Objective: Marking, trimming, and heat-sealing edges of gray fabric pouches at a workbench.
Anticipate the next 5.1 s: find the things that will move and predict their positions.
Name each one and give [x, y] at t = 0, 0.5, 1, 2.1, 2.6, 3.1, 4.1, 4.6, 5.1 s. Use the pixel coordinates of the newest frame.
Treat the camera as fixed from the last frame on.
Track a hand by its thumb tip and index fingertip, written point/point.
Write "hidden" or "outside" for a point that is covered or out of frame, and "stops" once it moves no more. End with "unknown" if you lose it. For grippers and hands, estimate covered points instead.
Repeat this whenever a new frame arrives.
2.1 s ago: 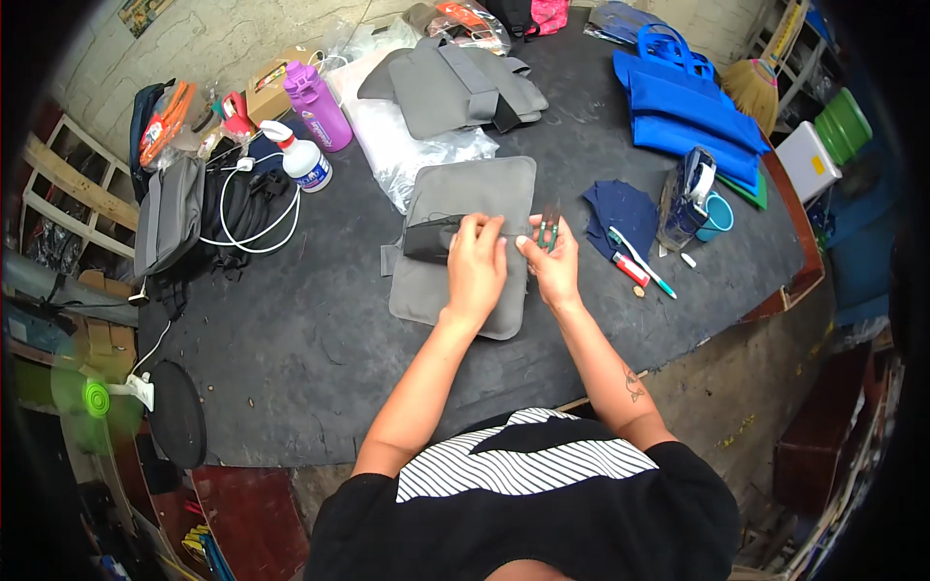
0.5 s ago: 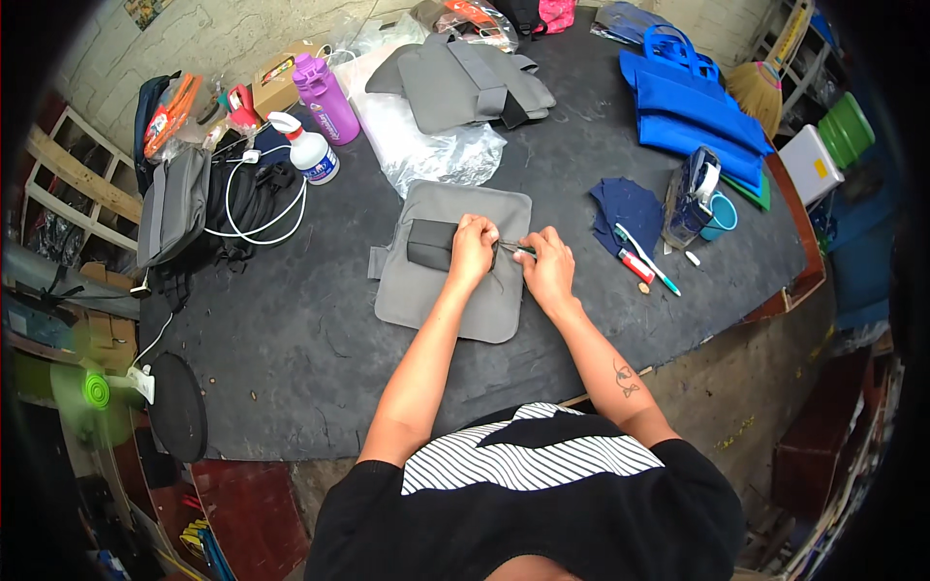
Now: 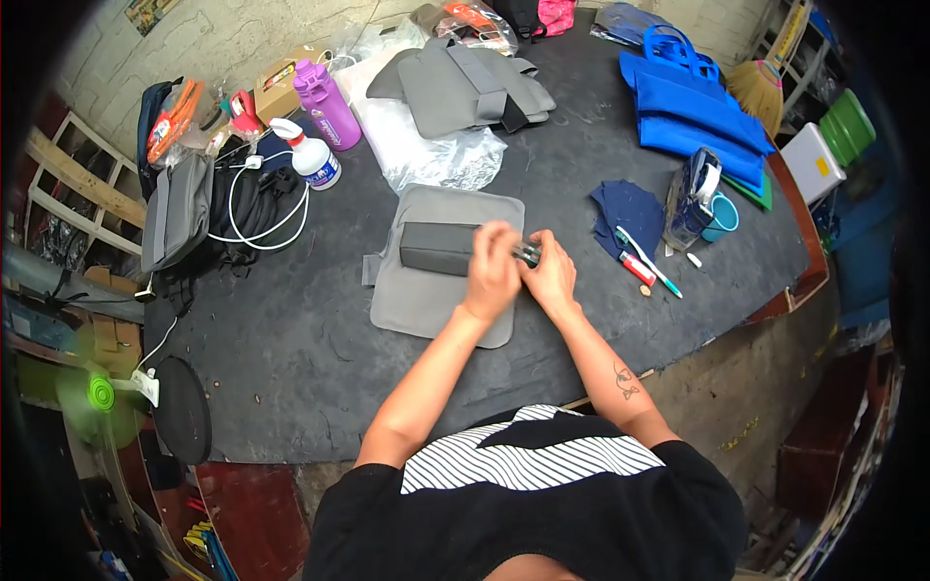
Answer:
gray fabric pouch panel with dark pocket: [446, 264] [447, 246] [443, 246] [444, 245] [441, 243] [440, 242] [432, 236] stops
green-handled thread snips: [526, 254] [523, 239] [514, 247] [512, 239] [507, 242] [503, 250] [503, 258] [478, 266] [466, 265]
left hand: [507, 252]/[513, 237] [468, 251]/[476, 240] [485, 250]/[487, 245] [475, 238]/[479, 241] [471, 257]/[471, 251] [468, 248]/[468, 246] [450, 259]/[450, 257] [453, 272]/[444, 270] [448, 274]/[446, 272]
right hand: [524, 258]/[536, 240] [505, 257]/[511, 248] [505, 260]/[516, 250] [499, 259]/[518, 233] [496, 264]/[518, 228] [500, 262]/[511, 238] [505, 261]/[511, 256] [487, 268]/[487, 261] [476, 269]/[477, 261]

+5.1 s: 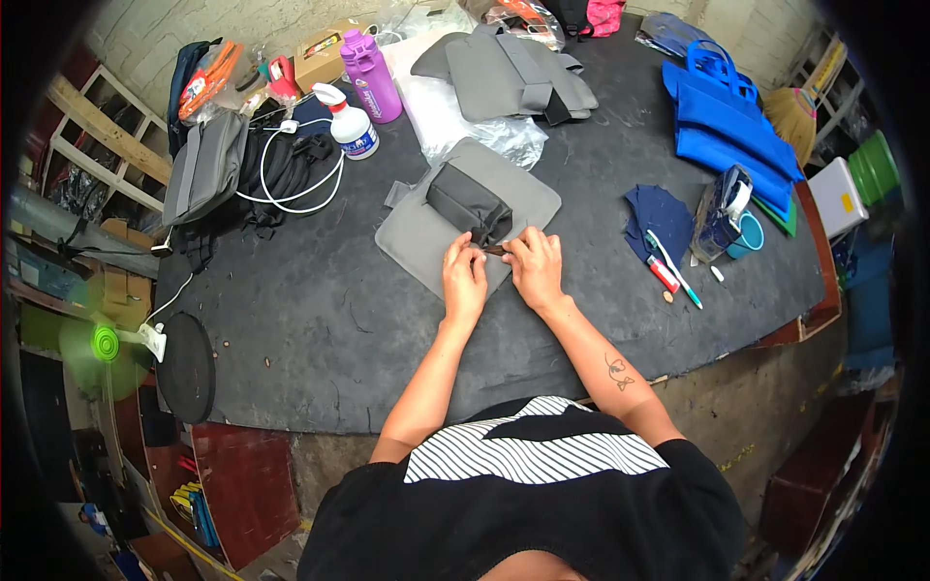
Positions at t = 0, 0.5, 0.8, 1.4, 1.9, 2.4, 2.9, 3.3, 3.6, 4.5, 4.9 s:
gray fabric pouch panel with dark pocket: [468, 219] [476, 222] [523, 226] [553, 241] [554, 236] [555, 235] [557, 239] [558, 239] [545, 238] [542, 229] [512, 183]
green-handled thread snips: [498, 250] [525, 224] [565, 189] [565, 235] [544, 245] [532, 240] [663, 262] [693, 293] [628, 255] [585, 250] [622, 283]
left hand: [479, 256]/[477, 255] [477, 246]/[478, 244] [503, 252]/[505, 250] [504, 238]/[505, 237] [503, 234]/[501, 232] [503, 229]/[501, 229] [634, 360]/[635, 357] [559, 211]/[546, 194] [515, 200]/[508, 212] [480, 214]/[508, 218] [459, 195]/[498, 177]
right hand: [508, 255]/[509, 247] [511, 239]/[535, 210] [563, 195]/[570, 182] [549, 233]/[556, 225] [543, 252]/[550, 238] [533, 244]/[538, 232] [669, 233]/[677, 230] [684, 287]/[690, 286] [600, 256]/[614, 243] [571, 250]/[583, 240] [648, 270]/[659, 258]

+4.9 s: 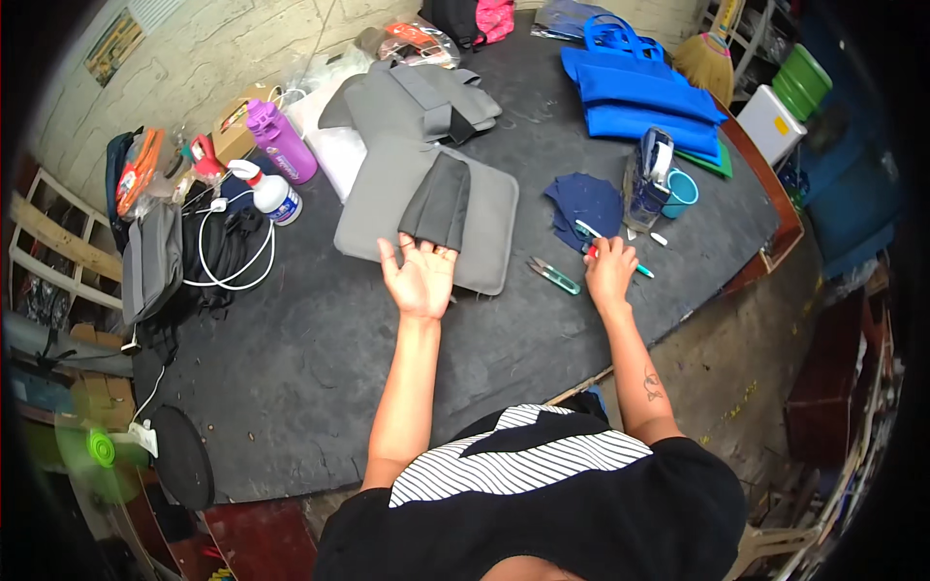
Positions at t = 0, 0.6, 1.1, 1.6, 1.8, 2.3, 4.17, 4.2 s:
gray fabric pouch panel with dark pocket: [427, 214] [430, 197] [432, 196] [459, 232] stops
green-handled thread snips: [555, 276] [555, 276] [555, 276] [555, 276] [555, 276] [551, 274] [471, 223] [464, 224]
red lighter: [593, 253] [482, 231] [487, 233] [489, 246] [488, 245] [562, 256] stops
left hand: [378, 240]/[411, 212] [395, 230]/[431, 205] [400, 228]/[432, 205] [417, 232]/[441, 229] [425, 241]/[441, 241] [448, 241]/[448, 246] [421, 234]/[411, 219] [423, 232]/[416, 221]
right hand: [587, 257]/[595, 242] [472, 230]/[487, 218] [475, 228]/[492, 220] [479, 240]/[495, 232] [479, 238]/[496, 231] [561, 279]/[562, 266] [476, 227]/[481, 216] [473, 228]/[477, 217]

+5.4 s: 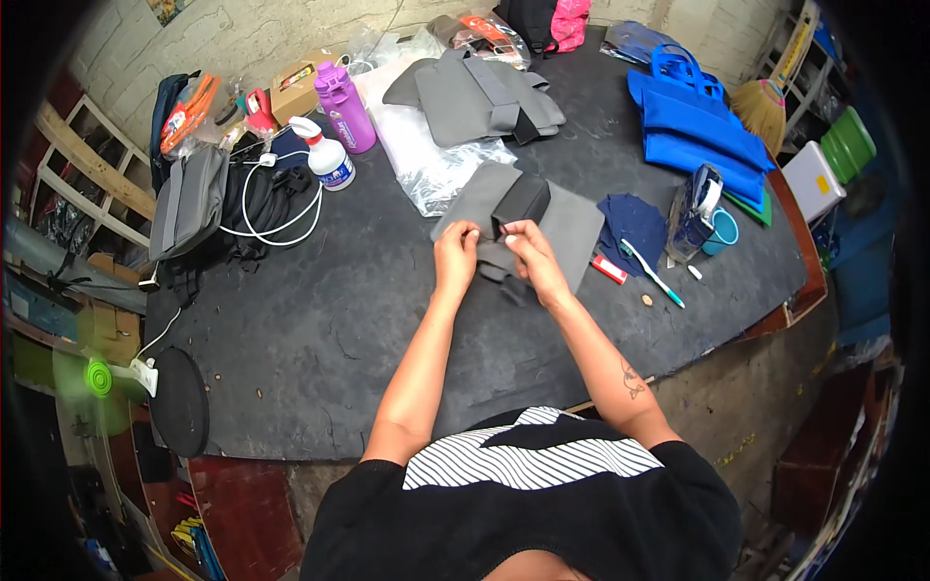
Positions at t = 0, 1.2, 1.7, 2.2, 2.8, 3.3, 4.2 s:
green-handled thread snips: [517, 247] [542, 251] [542, 249] [539, 247] [540, 247] [543, 250] [536, 245]
left hand: [477, 234]/[477, 232] [510, 239]/[509, 243] [504, 237]/[502, 240] [508, 233]/[506, 237] [511, 232]/[508, 236] [514, 243]/[509, 236] [507, 239]/[507, 237]
right hand: [510, 240]/[506, 235] [541, 258]/[546, 243] [541, 253]/[545, 243] stops

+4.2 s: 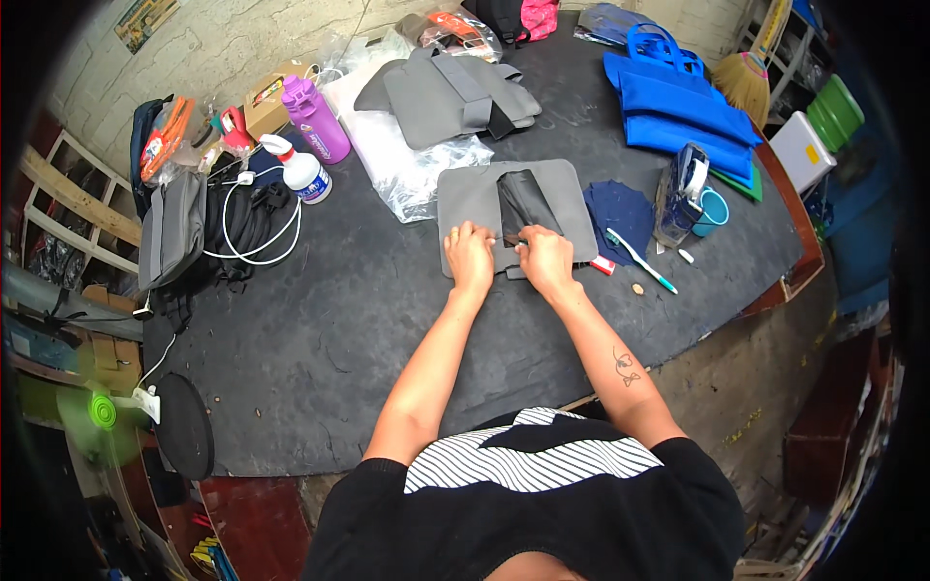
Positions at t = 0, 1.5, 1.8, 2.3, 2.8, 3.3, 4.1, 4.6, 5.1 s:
green-handled thread snips: [517, 244] [535, 239] [560, 242] [549, 231] [560, 241] [546, 243] [529, 246] [524, 243] [617, 262]
left hand: [489, 239]/[489, 237] [496, 246]/[498, 240] [454, 235]/[458, 233] [512, 245]/[515, 231] [519, 236]/[518, 239] [524, 240]/[523, 241] [505, 243]/[503, 247] [501, 246]/[501, 248] [260, 364]/[259, 362]
right hand: [522, 247]/[525, 238] [529, 241]/[534, 231] [552, 238]/[553, 228] [552, 243]/[543, 219] [555, 249]/[557, 233] [558, 252]/[555, 240] [543, 256]/[542, 247] [535, 252]/[534, 243] [617, 266]/[621, 251]

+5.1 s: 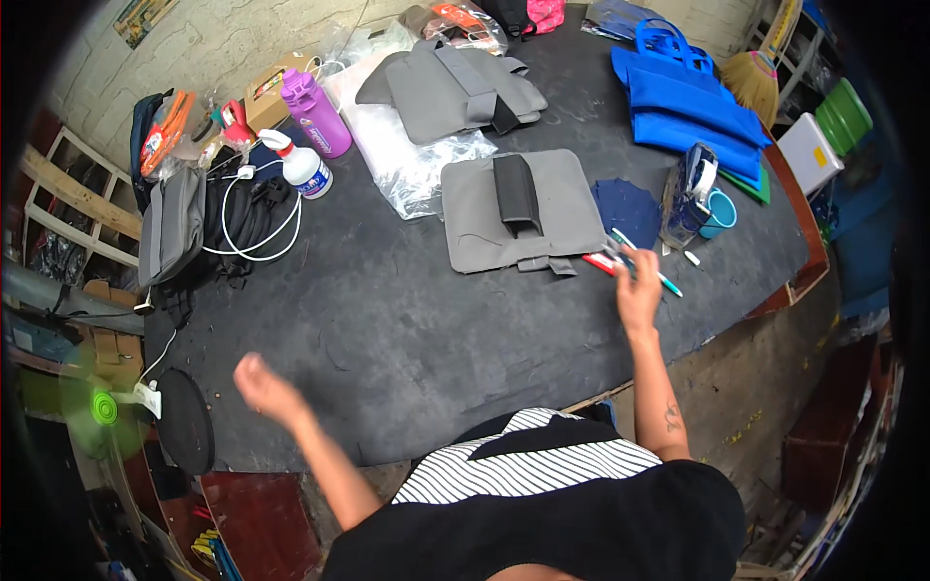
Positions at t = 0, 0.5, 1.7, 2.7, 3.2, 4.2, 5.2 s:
gray fabric pouch panel with dark pocket: [520, 211] [520, 211] [458, 162] [482, 133] [472, 214] [481, 195] [481, 208]
green-handled thread snips: [620, 261] [654, 280] stops
red lighter: [599, 263] [599, 263] [593, 260] [520, 237] [512, 248] [511, 235] [507, 243]
left hand: [257, 363]/[256, 360] [285, 369]/[262, 361] [448, 193]/[469, 186] [445, 205]/[494, 179] [417, 191]/[456, 194] [422, 200]/[462, 198] [425, 202]/[458, 203]
right hand: [620, 266]/[625, 250] [536, 250]/[532, 239] [588, 271]/[597, 249] [495, 224]/[517, 221] [496, 237]/[510, 236] [494, 226]/[511, 222] [487, 231]/[503, 230]

